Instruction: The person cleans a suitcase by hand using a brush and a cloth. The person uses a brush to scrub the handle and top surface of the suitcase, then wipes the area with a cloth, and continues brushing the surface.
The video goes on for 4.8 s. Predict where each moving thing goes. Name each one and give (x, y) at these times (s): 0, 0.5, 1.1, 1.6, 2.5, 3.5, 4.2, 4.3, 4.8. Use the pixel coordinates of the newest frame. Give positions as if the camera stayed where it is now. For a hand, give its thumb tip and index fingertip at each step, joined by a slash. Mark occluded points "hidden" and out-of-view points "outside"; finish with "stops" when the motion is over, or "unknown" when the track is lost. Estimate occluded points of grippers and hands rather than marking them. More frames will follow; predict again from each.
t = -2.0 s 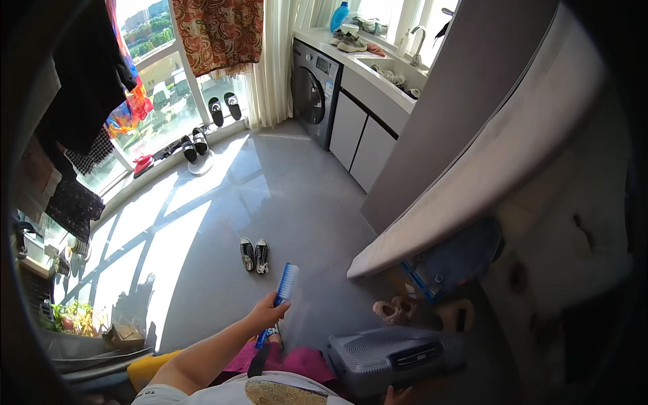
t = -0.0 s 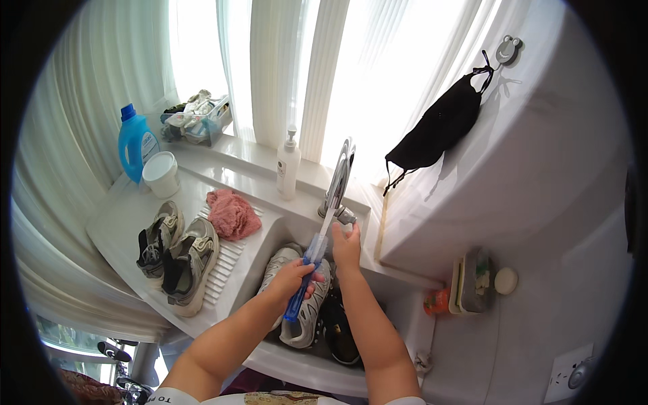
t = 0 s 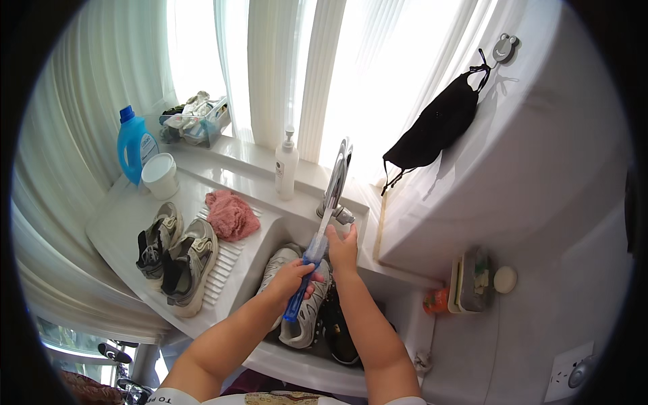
blue scrub brush: (307, 273) (292, 300) (298, 297) (326, 281) (309, 298) (321, 317) outside outside hidden
small piece of pale soap: hidden hidden (478, 280) (478, 280) (481, 276) hidden outside outside hidden
left hand: (310, 267)/(314, 267) (299, 302)/(302, 299) (291, 303)/(302, 286) (309, 292)/(325, 280) (310, 303)/(317, 295) (321, 323)/(331, 315) outside outside unknown
right hand: (327, 227)/(344, 227) (333, 236)/(345, 227) (360, 261)/(369, 251) (442, 298)/(447, 294) (485, 280)/(488, 281) (488, 278)/(485, 280) outside outside unknown

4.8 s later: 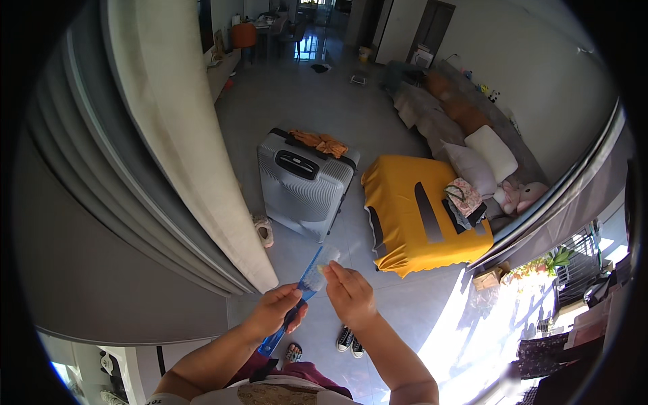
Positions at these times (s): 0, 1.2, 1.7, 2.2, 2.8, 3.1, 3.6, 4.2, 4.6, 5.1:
blue scrub brush: (301, 294) (329, 129) (342, 148) (355, 157) (372, 167) (368, 168) (330, 180) (360, 163) (360, 158) (372, 159)
small piece of pale soap: (323, 269) hidden (323, 134) (348, 151) (352, 155) (363, 164) (331, 156) (331, 139) (333, 139) (332, 133)
left hand: (298, 291)/(307, 299) (327, 127)/(334, 130) (340, 148)/(345, 147) (356, 158)/(355, 157) (371, 167)/(372, 166) (367, 168)/(367, 167) (332, 176)/(332, 183) (360, 162)/(353, 153) (365, 157)/(356, 151) (374, 156)/(364, 152)
right hand: (333, 277)/(328, 268) (332, 116)/(326, 110) (330, 132)/(325, 127) (351, 145)/(350, 142) (358, 150)/(358, 147) (367, 157)/(366, 155) (337, 150)/(335, 150) (337, 135)/(333, 136) (338, 134)/(334, 134) (338, 130)/(334, 131)

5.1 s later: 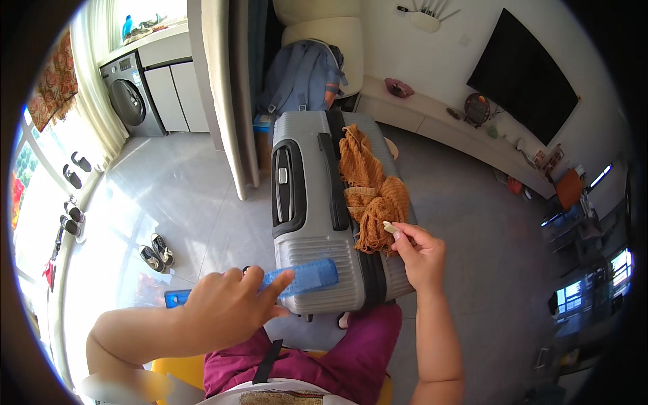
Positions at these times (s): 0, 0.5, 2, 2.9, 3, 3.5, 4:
blue scrub brush: (261, 285) (277, 259) (302, 296) (299, 282) (292, 250) (309, 281) (271, 226)
small piece of pale soap: (390, 228) (384, 224) (388, 220) (390, 218) (389, 217) (387, 213) (374, 227)
left hand: (278, 303)/(290, 269) (298, 287)/(306, 255) (317, 305)/(331, 276) (314, 287)/(322, 256) (313, 262)/(316, 233) (321, 295)/(325, 266) (276, 247)/(282, 212)
right hand: (392, 234)/(389, 223) (391, 231)/(388, 221) (396, 226)/(394, 216) (396, 224)/(393, 214) (396, 223)/(394, 213) (394, 219)/(392, 208) (383, 234)/(382, 221)

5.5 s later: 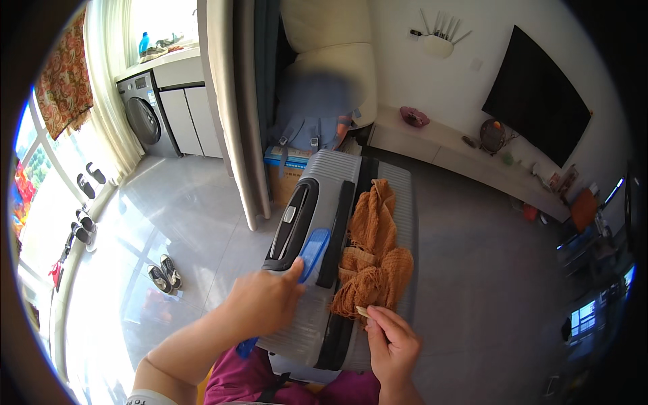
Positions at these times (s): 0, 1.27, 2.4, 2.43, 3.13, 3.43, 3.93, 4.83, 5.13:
blue scrub brush: (294, 280) (318, 202) (308, 223) (304, 232) (262, 275) (261, 278) (302, 280) (270, 278) (277, 284)
orange-brown cloth: (375, 255) (375, 255) (375, 255) (375, 255) (354, 264) (380, 277) (366, 226) (354, 185) (354, 185)
small piece of pale soap: (362, 312) (346, 312) (350, 311) (351, 312) (341, 236) (413, 226) (394, 200) (361, 177) (325, 237)
left hand: (301, 287)/(300, 260) (327, 205)/(320, 191) (315, 225)/(311, 205) (315, 234)/(310, 212) (267, 284)/(264, 255) (267, 287)/(264, 257) (309, 287)/(309, 244) (265, 282)/(278, 266) (271, 278)/(287, 292)
right hand: (371, 320)/(371, 308) (355, 321)/(354, 310) (358, 320)/(359, 310) (359, 320)/(360, 310) (348, 237)/(353, 235) (418, 236)/(420, 232) (399, 208)/(398, 205) (367, 180)/(369, 180) (330, 247)/(335, 239)

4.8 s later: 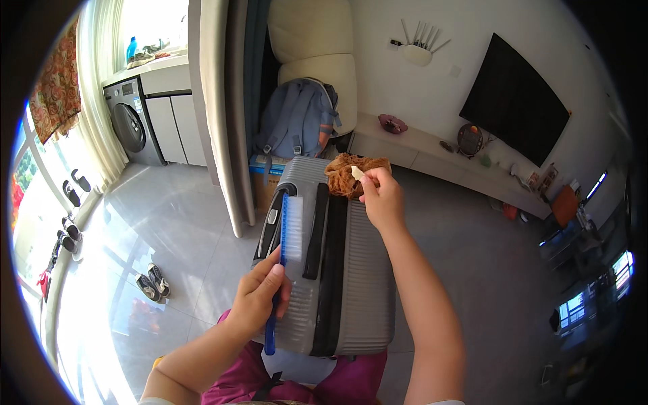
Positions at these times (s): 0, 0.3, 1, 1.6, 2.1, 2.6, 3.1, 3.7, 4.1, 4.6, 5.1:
blue scrub brush: (281, 263) (290, 266) (305, 299) (296, 299) (294, 298) (298, 296) (295, 295) (299, 295) (297, 295) (292, 292) (291, 265)
small piece of pale soap: (357, 173) (335, 219) (346, 234) (307, 267) (328, 247) (328, 237) (307, 264) (297, 275) (295, 274) (333, 244) (311, 245)
left hand: (279, 265)/(287, 253) (284, 260)/(300, 274) (303, 297)/(312, 310) (296, 288)/(310, 297) (295, 287)/(312, 296) (296, 284)/(310, 294) (294, 282)/(306, 293) (297, 283)/(310, 295) (295, 284)/(308, 296) (287, 281)/(305, 287) (282, 261)/(302, 252)
right hand: (363, 175)/(364, 176) (340, 227)/(343, 221) (358, 244)/(356, 225) (320, 282)/(312, 263) (339, 259)/(332, 242) (342, 249)/(334, 232) (323, 279)/(312, 261) (318, 288)/(309, 272) (310, 290)/(299, 275) (345, 260)/(341, 244) (312, 267)/(311, 257)

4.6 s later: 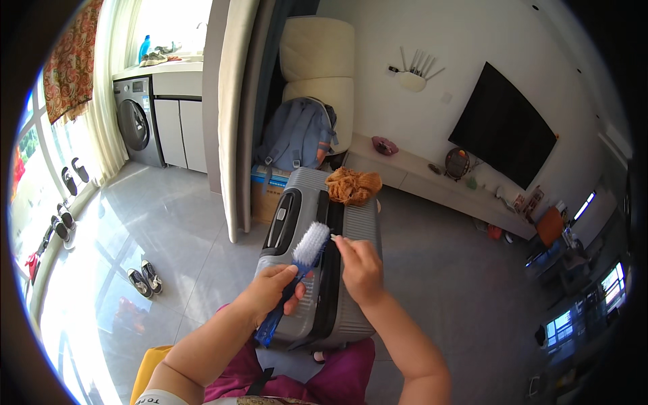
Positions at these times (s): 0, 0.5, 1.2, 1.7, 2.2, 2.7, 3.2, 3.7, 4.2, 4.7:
blue scrub brush: (297, 276) (298, 252) (367, 245) (342, 260) (338, 247) (344, 244) (334, 249) (333, 266) (330, 268) (329, 252)
small piece of pale soap: (334, 237) (315, 238) (291, 238) (292, 245) (293, 244) (293, 244) (289, 246) stops
left hand: (294, 266)/(308, 274) (292, 248)/(308, 243) (291, 261)/(296, 240) (291, 270)/(297, 246) (292, 271)/(299, 246) (293, 271)/(299, 245) (287, 274)/(295, 248) stops
right hand: (342, 251)/(341, 236) (315, 254)/(314, 248) (365, 261)/(369, 238) (334, 270)/(342, 253) (331, 252)/(339, 234) (341, 246)/(344, 236) (329, 251)/(331, 242) (329, 274)/(331, 256) (328, 274)/(328, 259) (327, 256)/(329, 243)

